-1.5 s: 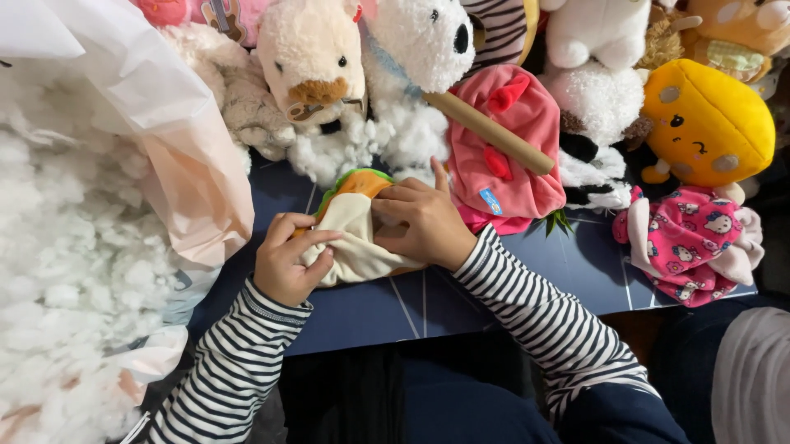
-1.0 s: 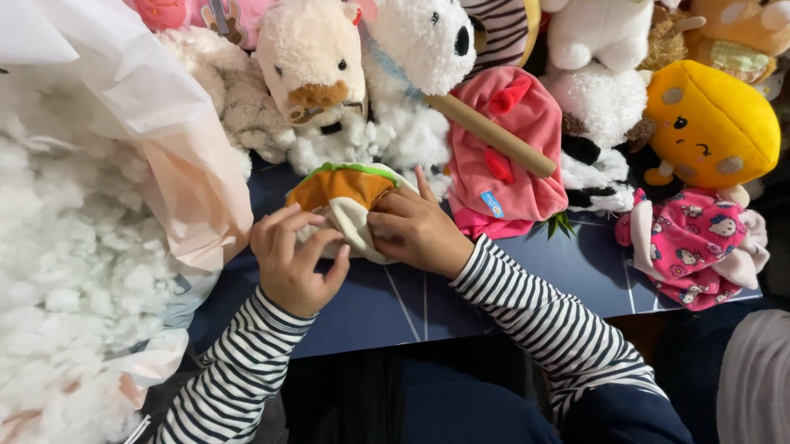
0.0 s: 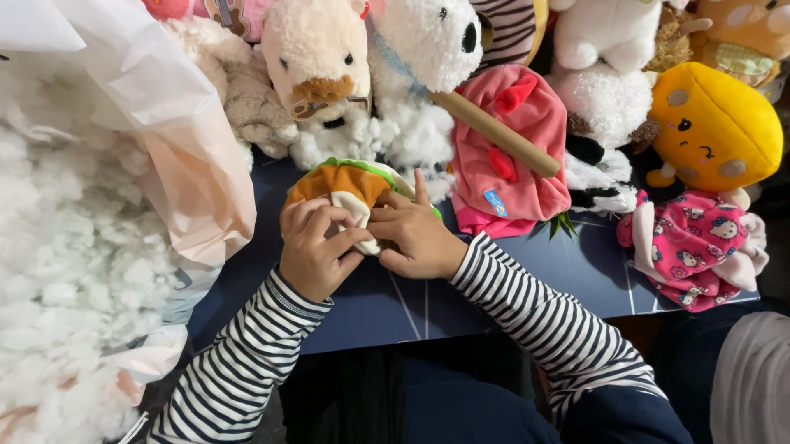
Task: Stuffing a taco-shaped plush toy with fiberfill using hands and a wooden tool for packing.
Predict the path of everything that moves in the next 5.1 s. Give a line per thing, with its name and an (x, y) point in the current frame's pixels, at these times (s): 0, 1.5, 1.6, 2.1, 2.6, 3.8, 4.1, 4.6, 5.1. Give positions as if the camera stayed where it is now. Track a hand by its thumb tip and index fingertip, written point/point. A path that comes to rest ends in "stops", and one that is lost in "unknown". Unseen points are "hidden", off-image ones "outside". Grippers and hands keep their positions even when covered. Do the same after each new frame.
taco-shaped plush shell: (354, 203) (375, 236) (375, 234) (381, 237) (383, 239) (383, 232) (383, 233) (377, 238) (378, 238)
wooden stuffing stick: (494, 132) (494, 132) (494, 132) (494, 132) (494, 132) (499, 136) (551, 138) (463, 202) (449, 202)
left hand: (364, 238)/(367, 237) (363, 213)/(343, 226) (369, 210)/(350, 226) (392, 220)/(376, 220) (378, 210)/(361, 214) (366, 200)/(352, 209) (359, 199)/(356, 206) (353, 203)/(347, 212) (352, 201)/(351, 209)
right hand: (382, 245)/(374, 243) (392, 271)/(410, 258) (386, 263)/(408, 243) (361, 282)/(391, 253) (392, 221)/(399, 217) (524, 179)/(544, 156) (612, 149)/(604, 144) (519, 168)/(513, 169) (492, 167)/(489, 171)

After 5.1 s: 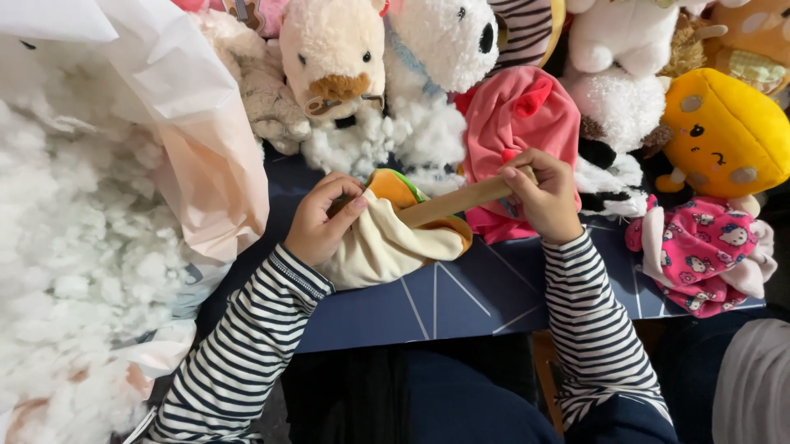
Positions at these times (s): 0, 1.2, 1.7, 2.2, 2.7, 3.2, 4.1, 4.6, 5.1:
wooden stuffing stick: (459, 200) (430, 214) (423, 223) (447, 208) (427, 214) (428, 214) (436, 201) (418, 219) (481, 212)
left hand: (364, 196)/(362, 204) (342, 210)/(347, 204) (337, 182)/(348, 181) (362, 296)/(349, 197) (364, 269)/(347, 209) (352, 252)/(356, 225) (345, 244)/(340, 205) (338, 237)/(348, 214) (349, 245)/(339, 237)
right hand: (504, 165)/(501, 169) (459, 186)/(453, 184) (439, 202)/(434, 195) (476, 178)/(474, 178) (456, 190)/(447, 193) (446, 197)/(443, 191) (473, 177)/(463, 181) (436, 202)/(429, 199) (505, 184)/(507, 185)

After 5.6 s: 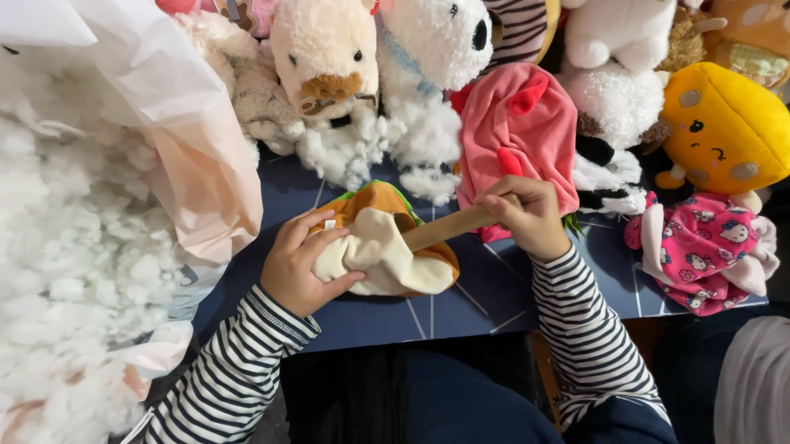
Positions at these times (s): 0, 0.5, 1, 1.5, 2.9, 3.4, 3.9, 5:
taco-shaped plush shell: (381, 242) (375, 247) (381, 231) (395, 217) (387, 220) (382, 215) (384, 217) (385, 223)
wooden stuffing stick: (451, 226) (450, 236) (439, 224) (458, 199) (461, 196) (433, 201) (450, 202) (440, 205)
left hand: (364, 270)/(346, 232) (363, 274)/(347, 231) (363, 262)/(355, 225) (387, 241)/(378, 213) (345, 234)/(355, 199) (337, 225)/(337, 194) (348, 229)/(343, 201) (328, 224)/(334, 191)
right hand: (482, 194)/(479, 200) (482, 197)/(479, 204) (469, 197)/(462, 201) (489, 162)/(480, 171) (500, 154)/(488, 166) (457, 177)/(449, 184) (480, 168)/(476, 176) (457, 181)/(452, 185)

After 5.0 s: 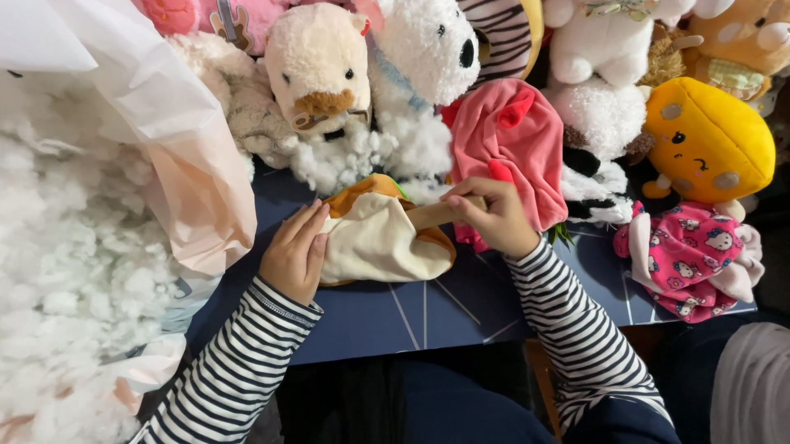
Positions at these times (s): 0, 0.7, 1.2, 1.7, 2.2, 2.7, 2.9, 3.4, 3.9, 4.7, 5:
taco-shaped plush shell: (378, 234) (364, 242) (365, 238) (361, 237) (358, 239) (358, 238) (361, 234) (360, 249) (355, 243) (350, 258) (356, 256)
wooden stuffing stick: (431, 216) (439, 212) (418, 230) (432, 222) (400, 239) (432, 225) (432, 221) (387, 250) (431, 224) (390, 261) (445, 238)
left hand: (321, 236)/(327, 203) (315, 277)/(298, 212) (323, 284)/(302, 231) (337, 284)/(292, 215) (322, 265)/(312, 222) (327, 265)/(307, 224) (337, 268)/(304, 216) (335, 263)/(333, 227) (329, 267)/(317, 227) (341, 276)/(344, 249) (344, 275)/(331, 236)
right hand: (447, 192)/(442, 196) (467, 180)/(466, 186) (434, 205)/(431, 211) (457, 192)/(449, 199) (419, 224)/(416, 220) (463, 195)/(452, 198) (467, 195)/(458, 199) (408, 237)/(397, 234) (470, 194)/(457, 198) (409, 251)/(399, 248) (475, 214)/(468, 214)

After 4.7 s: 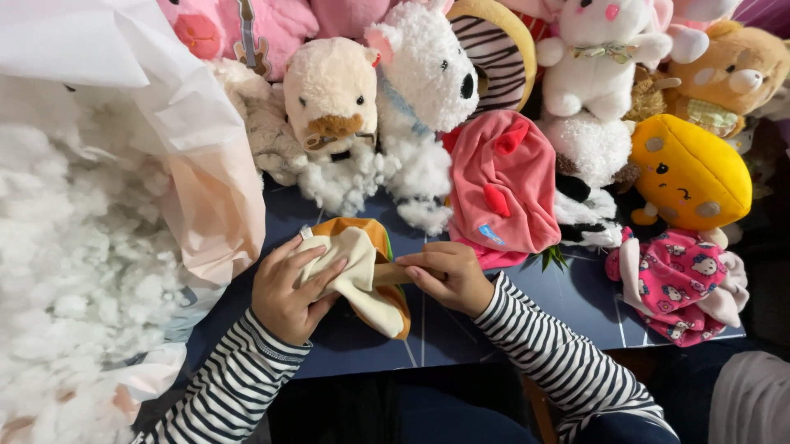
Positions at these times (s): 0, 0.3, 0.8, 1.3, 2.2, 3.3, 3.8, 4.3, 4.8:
wooden stuffing stick: (390, 274) (443, 253) (613, 149) (570, 157) (566, 164) stops
left hand: (343, 287)/(347, 260) (345, 287)/(335, 249) (336, 284)/(329, 251) (339, 280)/(332, 255) (333, 284)/(323, 247) stops
right hand: (409, 264)/(399, 261) (472, 229)/(465, 230) (666, 182)/(657, 184) (599, 191)/(610, 185) (420, 238)/(409, 214) (429, 223)/(418, 212) (408, 217)/(419, 222) (416, 215)/(404, 211) (415, 230)/(404, 226)

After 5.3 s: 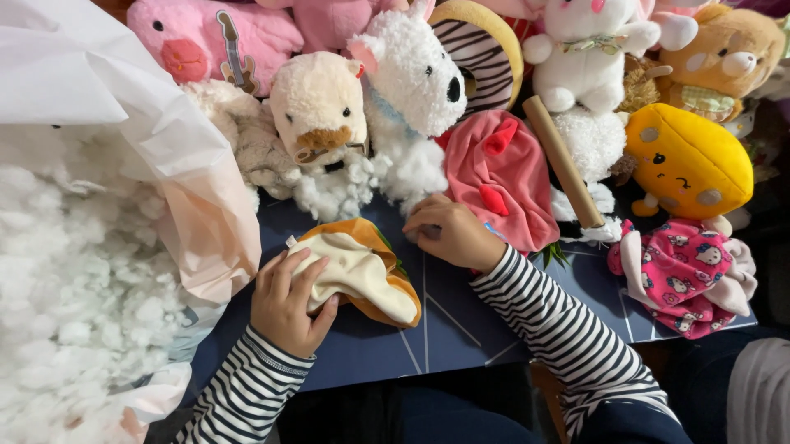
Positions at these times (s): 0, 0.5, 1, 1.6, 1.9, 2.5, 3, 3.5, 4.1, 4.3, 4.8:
small tuft of white fiberfill: (426, 222) (431, 225) (419, 229) (418, 218) (419, 234) (426, 212) (416, 217) (419, 214) (421, 223) (422, 227) (409, 223)
right hand: (417, 237)/(404, 229) (430, 203)/(418, 190) (429, 207)/(428, 204) (418, 246)/(409, 238) (430, 253)/(402, 197) (456, 212)/(434, 200) (429, 234)/(432, 231) (437, 246)/(404, 210) (448, 229)/(417, 207) (453, 217)/(437, 203) (437, 218)/(425, 207)

